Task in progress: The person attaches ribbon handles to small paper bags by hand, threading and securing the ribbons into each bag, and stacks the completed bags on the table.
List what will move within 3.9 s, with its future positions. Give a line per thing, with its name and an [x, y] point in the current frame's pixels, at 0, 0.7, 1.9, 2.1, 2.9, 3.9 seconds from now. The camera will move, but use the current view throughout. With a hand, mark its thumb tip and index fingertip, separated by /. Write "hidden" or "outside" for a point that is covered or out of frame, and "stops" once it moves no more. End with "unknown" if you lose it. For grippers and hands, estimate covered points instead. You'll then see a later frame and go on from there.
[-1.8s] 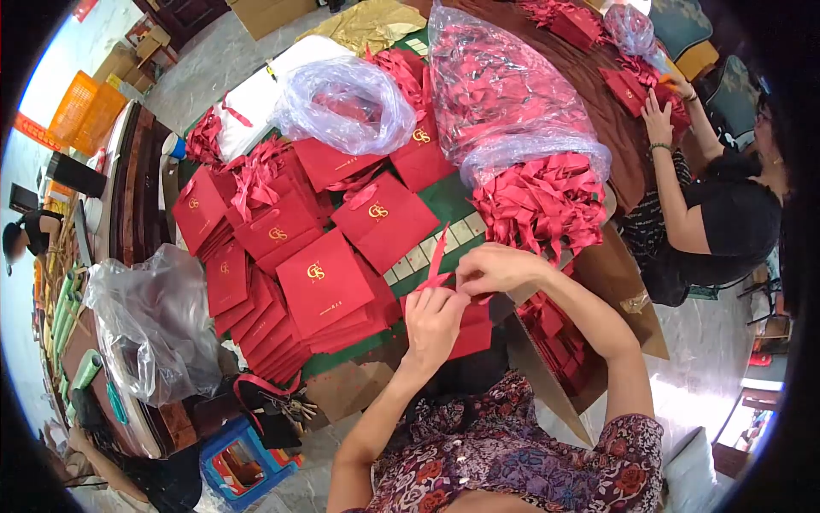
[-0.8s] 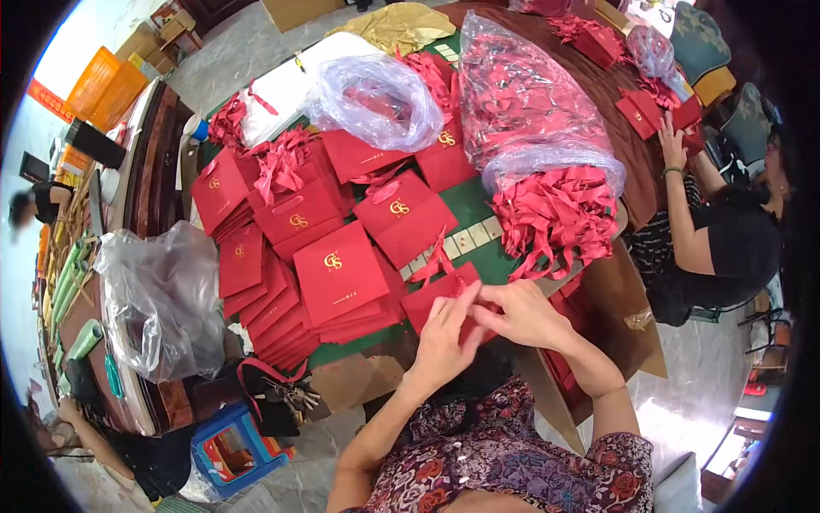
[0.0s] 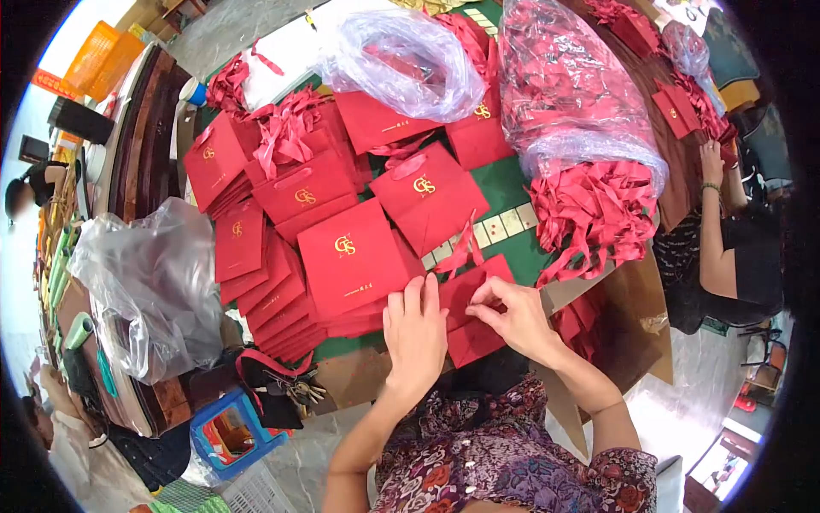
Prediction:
red paper bag with gold logo: [471, 312] [489, 312] [495, 324] [496, 322] [503, 298] [431, 196]
red ribbon: [461, 308] [465, 297] [483, 298] [483, 296] [502, 278] [429, 148]
left hand: [443, 310]/[434, 280] [454, 306]/[456, 296] [468, 277]/[457, 274] [473, 270]/[464, 271] [478, 284]/[456, 253] [412, 212]/[380, 182]
right hand: [475, 309]/[480, 298] [468, 306]/[475, 296] [494, 238]/[496, 236] [480, 252]/[483, 248] [510, 236]/[502, 237] [458, 224]/[449, 190]

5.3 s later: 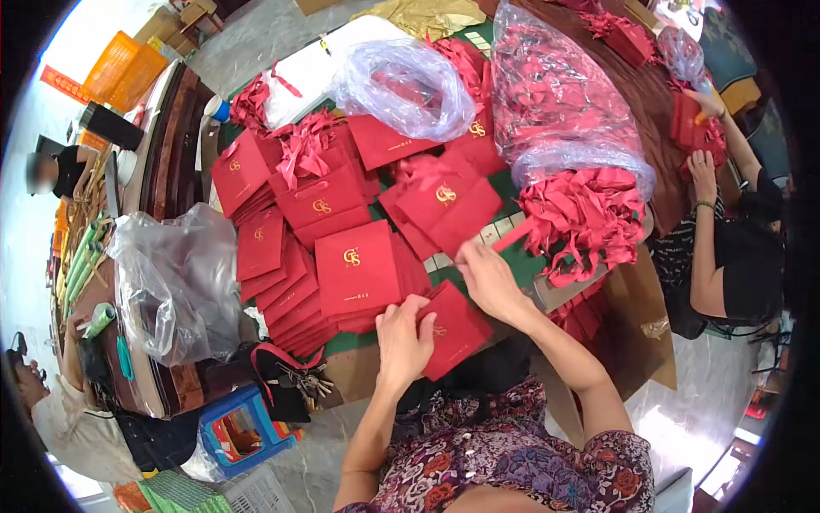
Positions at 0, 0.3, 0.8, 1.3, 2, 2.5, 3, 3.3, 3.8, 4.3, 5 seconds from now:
red paper bag with gold logo: [448, 330] [467, 320] [476, 316] [479, 311] [486, 308] [486, 322] [496, 325] [492, 328] [486, 323] [486, 316] [471, 305]
red ribbon: [510, 237] [526, 240] [529, 252] [530, 254] [532, 256] [532, 256] [523, 266] [518, 272] [508, 283] [510, 291] [486, 275]
left hand: [431, 315]/[423, 305] [452, 297]/[444, 285] [468, 294]/[461, 282] [468, 291]/[467, 279] [473, 289]/[473, 276] [476, 290]/[470, 283] [497, 302]/[496, 300] [491, 302]/[488, 293] [481, 294]/[470, 294] [473, 273]/[470, 263] [465, 318]/[461, 308]
right hand: [466, 265]/[467, 258] [480, 272]/[481, 265] [482, 288]/[490, 283] [485, 287]/[493, 281] [491, 286]/[501, 282] [487, 295]/[487, 278] [500, 291]/[498, 288] [483, 287]/[487, 288] [521, 286]/[535, 277] [515, 315]/[506, 323] [470, 296]/[465, 289]

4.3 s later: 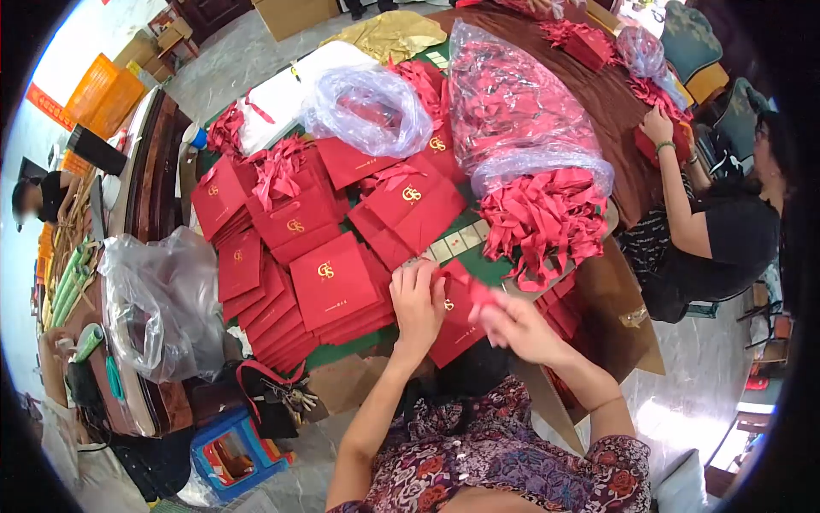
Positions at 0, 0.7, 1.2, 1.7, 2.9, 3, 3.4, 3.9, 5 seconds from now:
red paper bag with gold logo: [455, 317] [441, 308] [441, 308] [447, 310] [471, 330] [471, 330] [473, 329] [469, 315] [463, 342]
red ribbon: [474, 290] [452, 279] [448, 276] [447, 268] [450, 301] [450, 301] [454, 304] [449, 302] [466, 333]
left hand: [439, 277]/[435, 268] [436, 322]/[432, 313] [414, 324]/[407, 316] [411, 307]/[404, 294] [434, 347]/[427, 330] [431, 344]/[425, 329] [430, 340]/[428, 333] [425, 335]/[424, 329] [435, 326]/[438, 325]
right hand: [480, 310]/[472, 319] [438, 299]/[433, 294] [428, 327]/[428, 316] [426, 304]/[428, 297] [444, 339]/[448, 333] [443, 339]/[446, 334] [446, 343]/[450, 337] [436, 338]/[444, 333] [444, 316]/[448, 315]

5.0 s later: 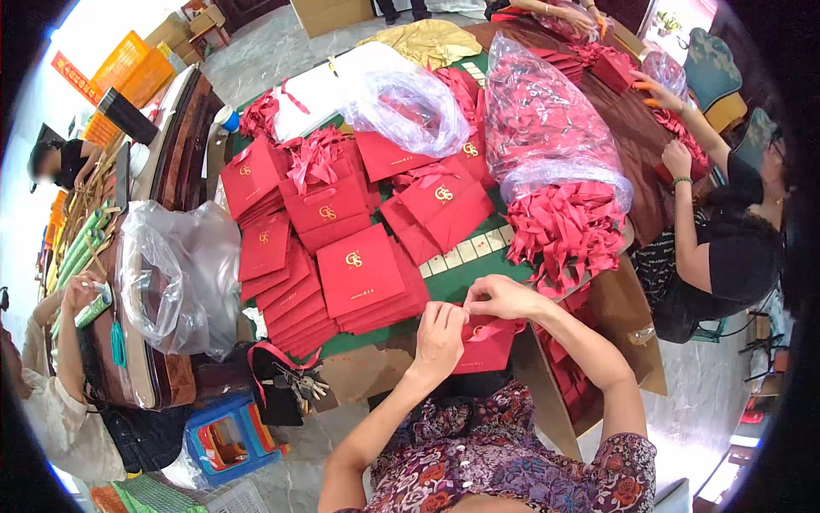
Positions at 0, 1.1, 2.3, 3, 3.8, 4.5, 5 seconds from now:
red paper bag with gold logo: [483, 339] [488, 328] [448, 328] [476, 325] [482, 330] [478, 339] [451, 343]
red ribbon: [487, 330] [496, 317] [483, 276] [473, 272] [466, 277] [465, 283] [453, 300]
red ribbon: hidden hidden [524, 246] [534, 270] [522, 276] [515, 269] [505, 274]
left hand: [459, 320]/[462, 319] [468, 285]/[464, 284] [429, 352]/[408, 335] [506, 345]/[498, 311] [477, 314]/[477, 297] [478, 315]/[468, 310] [471, 330]/[467, 331]
right hand: [467, 312]/[470, 312] [476, 281]/[476, 277] [525, 253]/[524, 241] [511, 305]/[513, 299] [492, 302]/[496, 296] [489, 313]/[489, 303] [472, 316]/[479, 316]

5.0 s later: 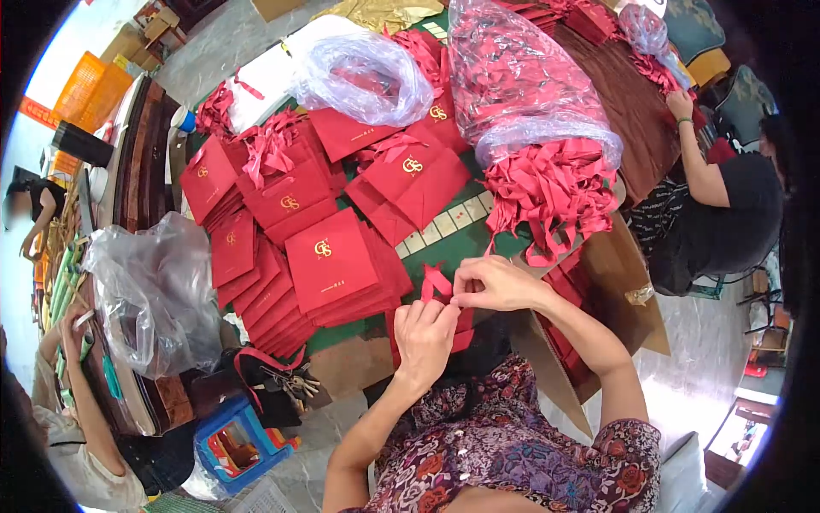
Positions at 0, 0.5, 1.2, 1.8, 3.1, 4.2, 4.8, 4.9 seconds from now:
red paper bag with gold logo: [436, 330] [451, 324] [459, 296] [449, 296] [458, 292] [461, 316] stops
red ribbon: [434, 281] [429, 276] [431, 248] [426, 247] [424, 243] [426, 253] [434, 253] [434, 253]
red ribbon: [488, 249] [447, 285] [473, 272] [434, 281] [462, 265] [464, 315] [445, 323] [444, 322]
left hand: [456, 314]/[452, 315] [461, 309]/[450, 311] [448, 286]/[442, 272] [438, 312]/[457, 302] [419, 291]/[419, 285] [441, 301]/[432, 297] [433, 285]/[426, 284] [431, 286]/[425, 285]
right hand: [456, 299]/[464, 297] [446, 268]/[449, 268] [471, 289]/[475, 300] [474, 303]/[479, 291] [431, 291]/[437, 286] [439, 294]/[440, 290] [461, 254]/[477, 250] [474, 255]/[492, 252]

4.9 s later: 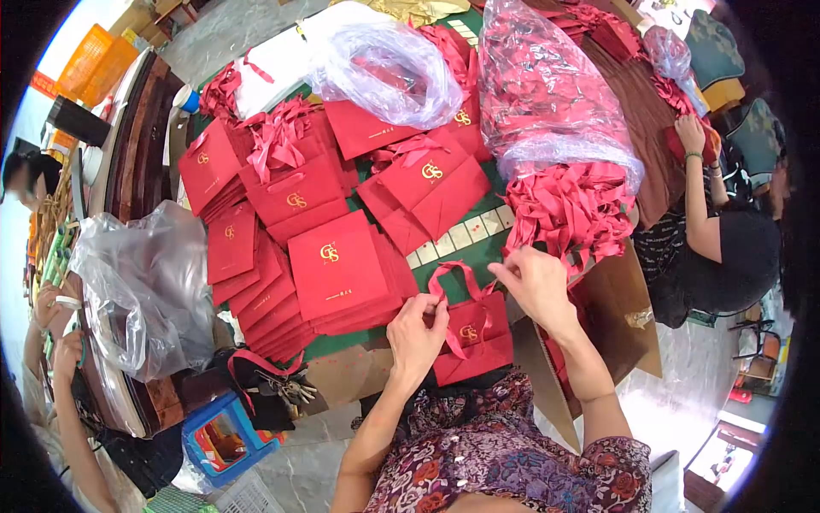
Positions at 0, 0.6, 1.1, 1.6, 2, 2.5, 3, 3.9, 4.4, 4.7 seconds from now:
red paper bag with gold logo: [471, 340] [479, 339] [477, 297] [428, 171] [438, 192] stops
red paper bag with gold logo: [337, 264] [337, 264] [337, 264] [337, 264] [337, 264] [340, 271] [416, 324] [456, 337] [463, 340] [478, 343]
red ribbon: [450, 268] [453, 269] [472, 245] [438, 78] [422, 118] stops
red ribbon: [455, 341] [481, 347] [479, 301] [392, 83] [397, 129] stops
red ribbon: hidden hidden hidden hidden [513, 236] [493, 279] [503, 285] [514, 283] [514, 282] [490, 308]
left hand: [443, 302]/[436, 300] [459, 300]/[454, 297] [449, 292]/[432, 246] [390, 177]/[355, 136] [406, 196]/[371, 168] [354, 245]/[328, 220] [422, 293]/[405, 282] [443, 308]/[447, 298] [457, 308]/[454, 297] [474, 315]/[466, 307]
right hand: [491, 273]/[508, 272] [470, 294]/[468, 287] [492, 216]/[487, 217] [520, 151]/[515, 144] [513, 271]/[507, 263] [455, 338]/[455, 331] [466, 324]/[462, 316] [469, 309]/[469, 300] [471, 304]/[472, 296] [484, 292]/[486, 287]

